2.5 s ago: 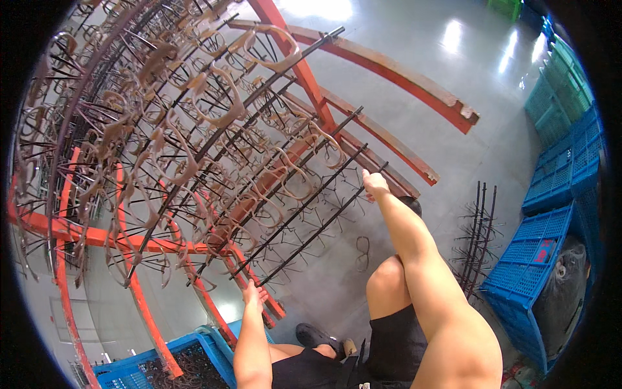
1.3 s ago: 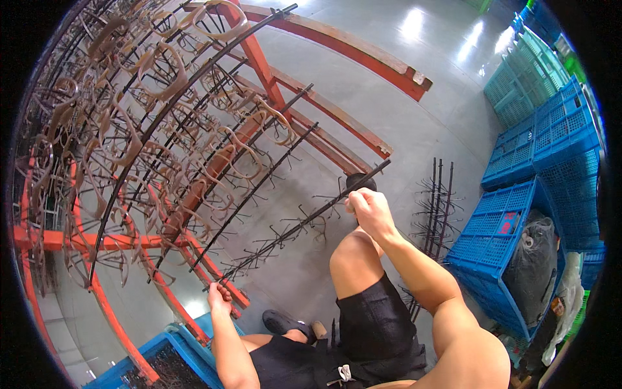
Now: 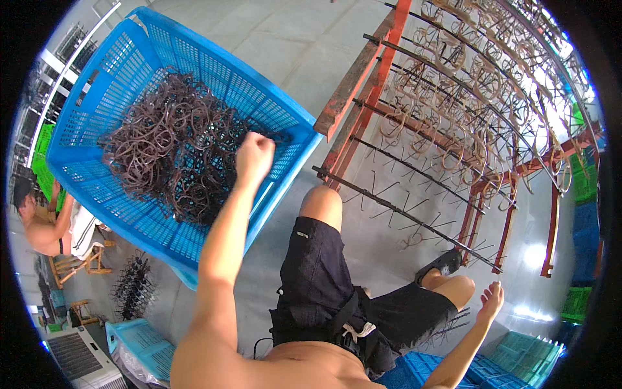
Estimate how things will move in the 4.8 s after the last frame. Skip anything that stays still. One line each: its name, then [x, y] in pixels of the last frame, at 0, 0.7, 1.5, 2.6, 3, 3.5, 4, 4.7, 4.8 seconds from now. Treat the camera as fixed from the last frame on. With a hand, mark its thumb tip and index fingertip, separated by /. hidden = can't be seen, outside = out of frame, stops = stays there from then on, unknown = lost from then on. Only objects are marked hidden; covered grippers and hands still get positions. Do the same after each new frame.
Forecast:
brown eyeglass frame: hidden [285, 183] [502, 269] [487, 251] [496, 256] [500, 260] stops
brown eyeglass frame: hidden [235, 160] [402, 282] [411, 279] [427, 283] [485, 252] [475, 243] stops
left hand: [275, 147]/[268, 149] [264, 184]/[259, 180] [400, 270]/[405, 269] [406, 268]/[409, 267] [424, 269]/[428, 266] [318, 155]/[313, 147] [245, 169]/[237, 166] [241, 150]/[235, 155] [241, 146]/[235, 154]
right hand: [499, 281]/[492, 281] [300, 191]/[305, 170] [504, 278]/[501, 274] [497, 255]/[496, 251] [504, 261]/[509, 261] [490, 259]/[488, 253] [484, 250]/[481, 245] [487, 254]/[483, 250] [488, 254]/[483, 250]

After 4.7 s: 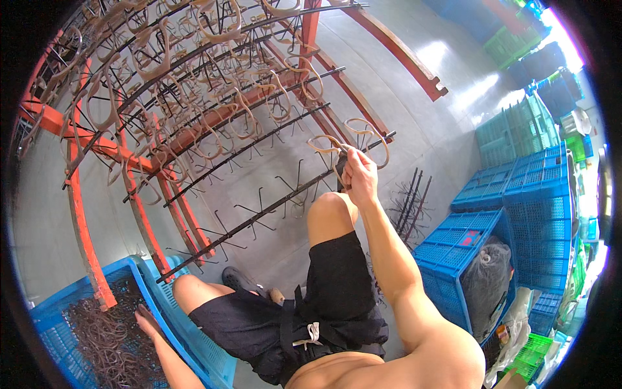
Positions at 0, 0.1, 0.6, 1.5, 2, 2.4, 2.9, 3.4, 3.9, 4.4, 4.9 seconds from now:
brown eyeglass frame: hidden hidden [135, 323] [303, 180] [304, 174] [290, 179] [293, 180] [298, 184] stops
brown eyeglass frame: hidden hidden hidden hidden hidden hidden hidden hidden [273, 205] [260, 205] [248, 207]
brown eyeglass frame: hidden hidden hidden hidden hidden hidden hidden [178, 340] [217, 303] [211, 309] [223, 302]
left hand: [138, 304]/[142, 308] [134, 306]/[139, 309] [132, 330]/[133, 322] [138, 296]/[131, 298] [157, 292]/[157, 294] [147, 303]/[148, 303] [132, 315]/[136, 319] [161, 348]/[175, 343] [217, 314]/[206, 309] [204, 321]/[202, 319] [204, 325]/[215, 318]
right hand: [352, 150]/[343, 152] [351, 150]/[343, 152] [344, 154]/[336, 150] [323, 177]/[315, 173] [326, 173]/[319, 173] [306, 181]/[302, 174] [306, 177]/[306, 169] [227, 297]/[221, 273] [283, 215]/[279, 207] [279, 198]/[271, 193] [259, 204]/[260, 195]

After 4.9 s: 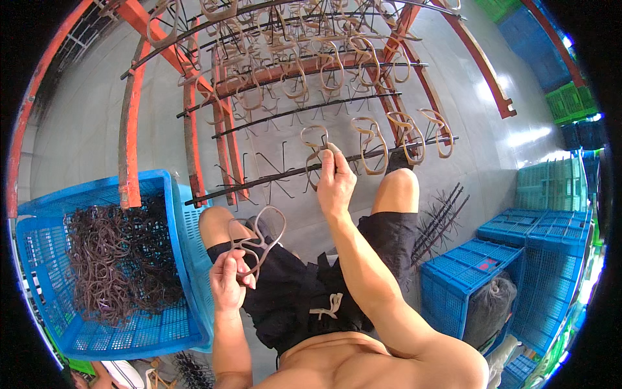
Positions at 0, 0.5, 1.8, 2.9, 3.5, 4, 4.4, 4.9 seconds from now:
brown eyeglass frame: [257, 240] [267, 242] [230, 252] [225, 219] [232, 216] [250, 253] [310, 173] [241, 177]
left hand: [227, 259]/[240, 255] [233, 259]/[251, 255] [221, 255]/[221, 251] [225, 235]/[232, 230] [228, 231]/[236, 227] [249, 248]/[251, 250] [269, 177]/[276, 179] [232, 199]/[236, 198]
right hand: [326, 154]/[328, 148] [336, 159]/[344, 147] [286, 166]/[285, 158] [295, 179]/[299, 165] [287, 174]/[292, 160] [267, 250]/[255, 231] [340, 178]/[330, 168] [258, 183]/[262, 167]

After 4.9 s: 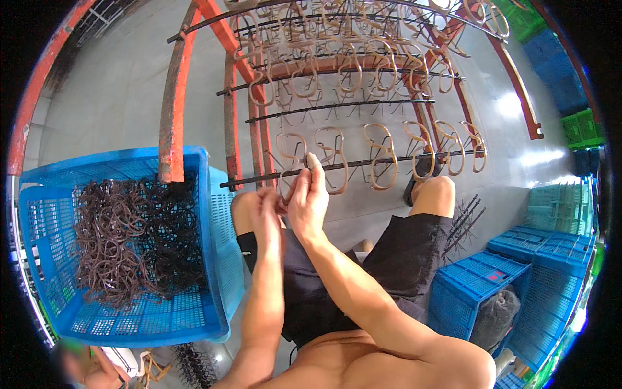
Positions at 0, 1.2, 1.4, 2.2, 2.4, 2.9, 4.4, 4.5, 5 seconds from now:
brown eyeglass frame: [293, 163] [281, 162] [281, 163] [299, 168] [304, 169] stops
bunch of brown eyeglass frames: hidden hidden hidden hidden hidden [165, 205] [324, 245] [363, 243] [411, 228]
brown eyeglass frame: hidden hidden hidden hidden hidden hidden [464, 161] [455, 149] [444, 141]
left hand: [273, 186]/[277, 185] [263, 171]/[270, 174] [264, 173]/[270, 173] [187, 193]/[179, 192] [200, 187]/[192, 180] [181, 226]/[176, 223] [274, 234]/[280, 229] [322, 228]/[328, 225] [384, 215]/[390, 210]
right hand: [306, 172]/[311, 156] [282, 169]/[288, 152] [284, 169]/[289, 151] [311, 215]/[315, 213] [318, 232]/[325, 228] [253, 244]/[252, 232] [485, 165]/[481, 160] [476, 157]/[472, 153] [463, 149]/[460, 143]

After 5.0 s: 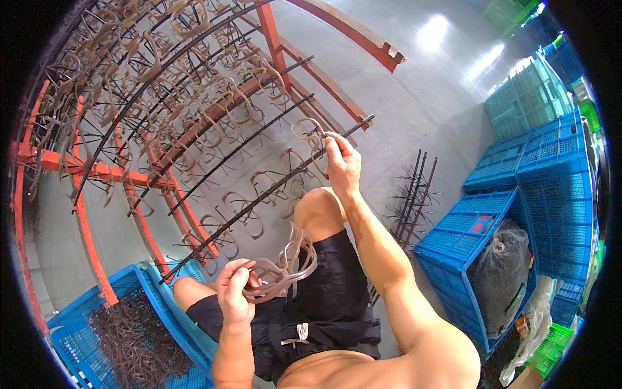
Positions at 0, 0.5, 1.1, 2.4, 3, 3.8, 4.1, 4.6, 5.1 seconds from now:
bunch of brown eyeglass frames: [284, 267] [274, 266] [275, 254] [276, 281] [264, 275] [258, 279] [250, 275] [247, 272] [270, 289]
brown eyeglass frame: [314, 141] [327, 141] stops
left hand: [242, 272]/[248, 264] [236, 266]/[243, 257] [300, 302]/[281, 277] [248, 289]/[252, 286] [231, 291]/[243, 281] [222, 293]/[237, 280] [232, 300]/[241, 279] [272, 309]/[256, 289] [262, 297]/[257, 285]
right hand: [330, 139]/[326, 135] [333, 154]/[339, 138] [297, 263]/[298, 249] [297, 161]/[293, 155] [292, 165]/[291, 157] [300, 155]/[300, 148] [275, 236]/[283, 221] [268, 270]/[269, 269] [282, 191]/[281, 179]

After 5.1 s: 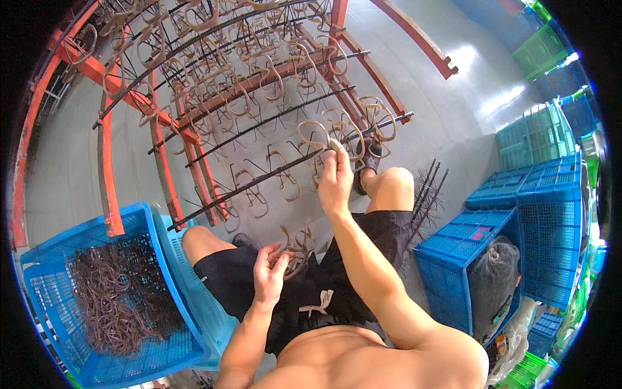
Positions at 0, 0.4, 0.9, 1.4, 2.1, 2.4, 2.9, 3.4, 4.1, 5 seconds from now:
bunch of brown eyeglass frames: [294, 251] [277, 251] [278, 253] [267, 243] [251, 244] [273, 263] [265, 261] [265, 259] [239, 258] [217, 268]
brown eyeglass frame: [316, 148] [310, 145] [294, 147] [303, 147] stops
brown eyeglass frame: hidden hidden hidden hidden [282, 228] [274, 169] [267, 163] [255, 167] [265, 169] [265, 169]
left hand: [285, 258]/[281, 245] [267, 258]/[269, 251] [260, 255]/[266, 254] [240, 256]/[252, 247] [262, 271]/[263, 264] [264, 269]/[261, 266] [257, 266]/[252, 264] [256, 262]/[253, 261] [227, 276]/[230, 276] [208, 278]/[205, 273]
right hand: [333, 153]/[332, 144] [325, 144]/[320, 135] [308, 149]/[307, 140] [317, 148]/[320, 140] [299, 222]/[293, 227] [294, 167]/[293, 160] [284, 160]/[280, 159] [270, 168]/[267, 161] [270, 231]/[280, 212] [248, 172]/[252, 167]

